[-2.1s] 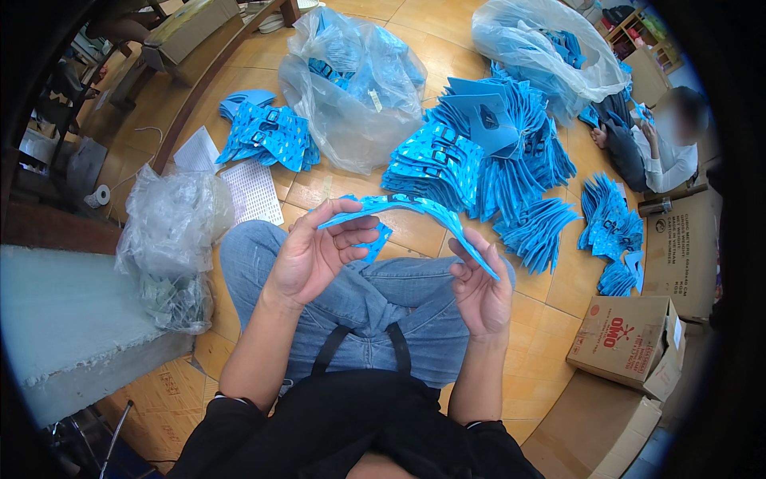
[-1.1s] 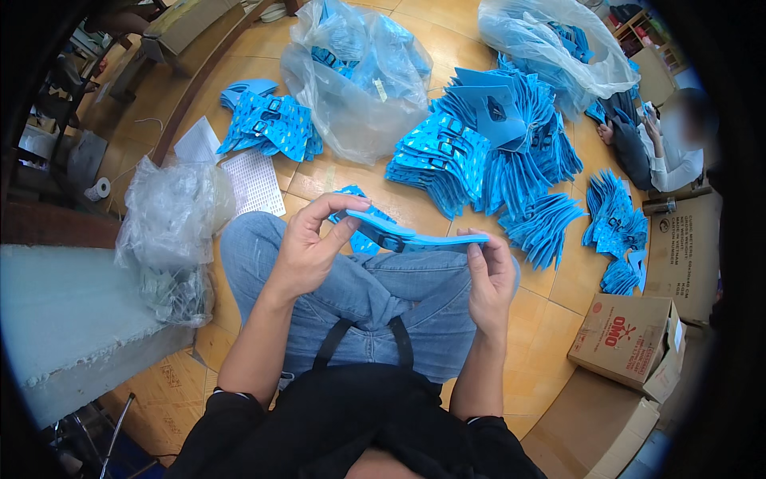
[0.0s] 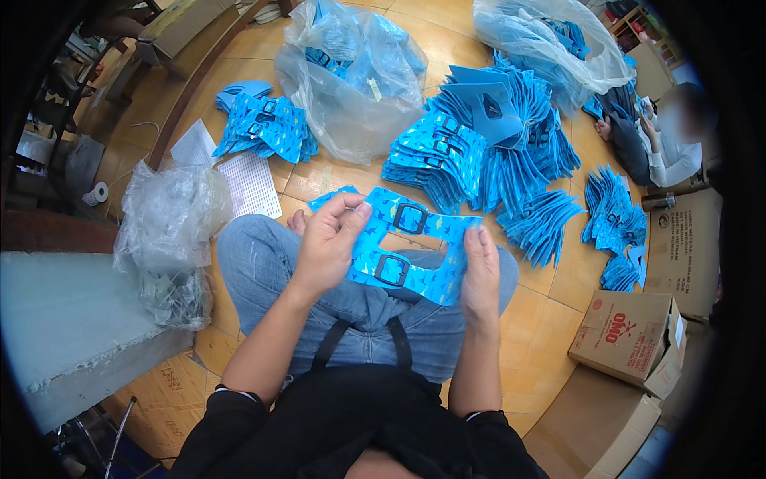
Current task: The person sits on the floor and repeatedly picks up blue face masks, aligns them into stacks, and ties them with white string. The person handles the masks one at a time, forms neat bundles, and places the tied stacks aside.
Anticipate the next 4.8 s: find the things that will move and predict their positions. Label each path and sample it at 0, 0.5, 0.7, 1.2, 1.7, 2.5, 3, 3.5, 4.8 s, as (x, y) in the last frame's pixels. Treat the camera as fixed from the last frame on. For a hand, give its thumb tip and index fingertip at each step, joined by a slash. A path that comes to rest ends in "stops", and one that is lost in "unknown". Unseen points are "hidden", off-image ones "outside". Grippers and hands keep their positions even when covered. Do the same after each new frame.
blue patterned cutout with black buckles: (412, 245) (395, 212) (434, 160) (444, 141) stops
blue patterned cutout with black buckles: (337, 199) (337, 199) (337, 199) (337, 199) (380, 226) (391, 252) (405, 245) (410, 253) (478, 224)
left hand: (364, 207)/(372, 207) (344, 184)/(353, 180) (378, 143)/(380, 138) (344, 166)/(333, 157) (348, 209)/(351, 193) (359, 221)/(361, 207) (363, 222)/(365, 204) (366, 225)/(366, 194) (338, 218)/(344, 198)
right hand: (471, 230)/(455, 227) (456, 238)/(447, 231) (487, 210)/(482, 203) (478, 201)/(478, 202) (436, 214)/(439, 210) (460, 245)/(459, 236) (460, 251)/(467, 239) (468, 250)/(486, 240) (482, 239)/(472, 228)

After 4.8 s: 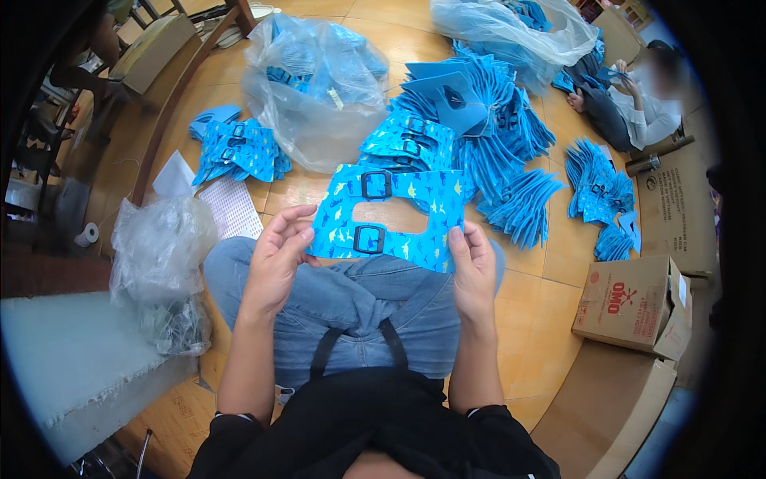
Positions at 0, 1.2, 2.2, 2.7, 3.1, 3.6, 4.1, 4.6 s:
blue patterned cutout with black buckles: (390, 217) (398, 205) (382, 214) (381, 212) (386, 206) (390, 205) (407, 165) (414, 138)
left hand: (310, 230)/(314, 209) (315, 242)/(316, 209) (298, 228)/(299, 217) (297, 226)/(301, 215) (300, 233)/(301, 218) (307, 231)/(309, 205) (339, 170)/(341, 160) (332, 178)/(328, 168)
right hand: (454, 230)/(445, 220) (471, 224)/(461, 214) (502, 234)/(446, 225) (488, 241)/(447, 223) (452, 249)/(457, 208) (458, 234)/(459, 208) (456, 194)/(456, 183) (505, 217)/(511, 209)

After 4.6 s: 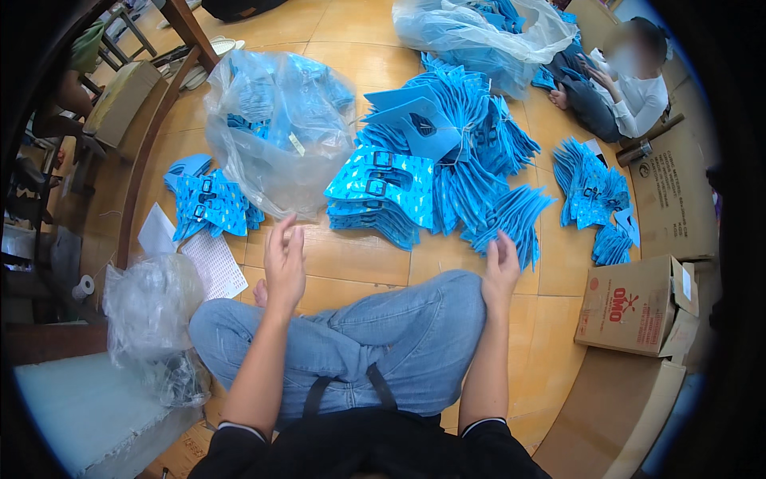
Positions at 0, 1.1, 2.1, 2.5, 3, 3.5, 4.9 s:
stack of blue patterned cutouts: (378, 201) (378, 201) (378, 201) (370, 194) (373, 197) (370, 202) (338, 241)
white string: hidden hidden (337, 293) (379, 301) (393, 284) (389, 278) (328, 291)
left hand: (300, 234)/(296, 220) (318, 324)/(316, 307) (295, 256)/(315, 252) (357, 232)/(367, 235) (372, 230)/(381, 230) (372, 233)/(378, 233) (309, 274)/(314, 268)
right hand: (491, 244)/(497, 234) (538, 315)/(531, 314) (424, 287)/(426, 275) (374, 197)/(386, 181) (364, 215)/(387, 190) (366, 208)/(382, 189) (371, 216)/(356, 229)

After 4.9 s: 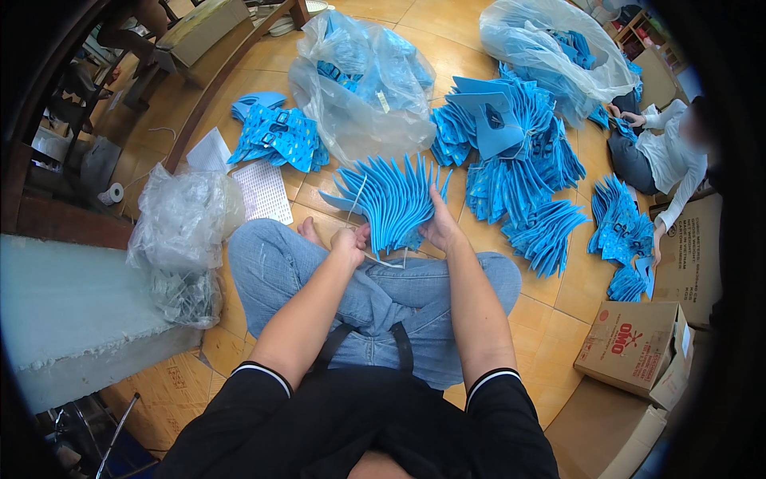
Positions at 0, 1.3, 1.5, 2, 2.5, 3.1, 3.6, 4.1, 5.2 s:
white string: (364, 251) (356, 239) (333, 235) (401, 264) (394, 274) (396, 277) (395, 277) (396, 277) (395, 270)
left hand: (351, 230)/(356, 226) (348, 223)/(352, 222) (341, 226)/(346, 224) (368, 223)/(370, 225) (374, 220)/(378, 220) stops
right hand: (429, 187)/(410, 197) (418, 188)/(405, 199) (416, 188)/(405, 201) (415, 189)/(399, 204) (417, 188)/(393, 205) (416, 187)/(392, 201) (413, 188)/(389, 202) (412, 189)/(389, 202) (420, 184)/(393, 199)

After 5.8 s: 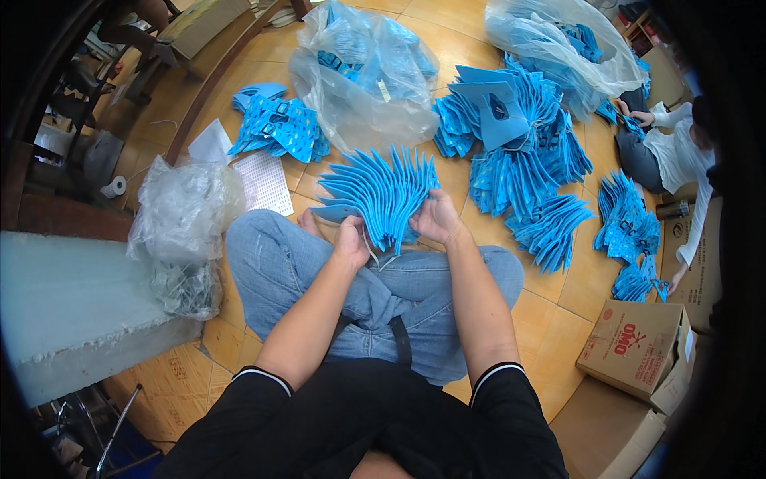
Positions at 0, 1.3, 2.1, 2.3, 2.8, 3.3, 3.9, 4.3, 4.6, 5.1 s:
stack of blue patterned cutouts: (381, 198) (387, 200) (389, 200) (389, 200) (388, 200) (361, 200) (360, 203) (358, 217) stops
white string: (375, 256) (378, 258) (381, 252) (462, 194) (447, 185) (393, 175) (390, 173) (381, 186) (384, 184) (382, 290)
left hand: (362, 216)/(374, 210) (368, 220)/(374, 217) (364, 222)/(367, 220) (358, 223)/(358, 221) (359, 223)/(354, 224) (365, 252)/(367, 241) (371, 253)/(369, 250) (375, 266)/(372, 265) (372, 217)/(374, 231) (368, 289)/(372, 285)
right hand: (435, 178)/(403, 191) (419, 208)/(423, 206) (448, 205)/(438, 206) (458, 204)/(450, 203) (445, 203)/(433, 206) (404, 180)/(400, 192) (399, 172)/(396, 186) (385, 183)/(387, 196) (392, 184)/(388, 194) (394, 188)/(386, 198)

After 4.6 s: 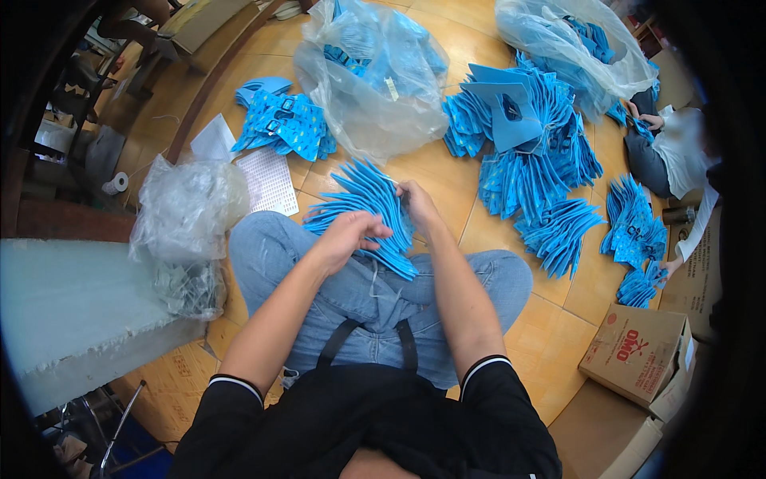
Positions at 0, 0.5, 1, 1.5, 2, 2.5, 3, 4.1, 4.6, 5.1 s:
white string: (393, 184) (388, 292) (399, 205) (403, 204) (400, 205) (400, 207) (393, 221) (386, 229) (383, 233) (379, 237)
left hand: (380, 220)/(382, 233) (375, 291)/(378, 287) (393, 213)/(391, 206) (394, 212)/(396, 202) (395, 211)/(395, 206) (397, 216)/(396, 213) (397, 211)/(396, 210) stops
right hand: (400, 183)/(396, 194) (402, 187)/(394, 197) (397, 190)/(390, 199) (413, 202)/(402, 204) (404, 209)/(398, 207) (406, 209)/(396, 205) (402, 215)/(400, 217) (406, 208)/(404, 209) stops

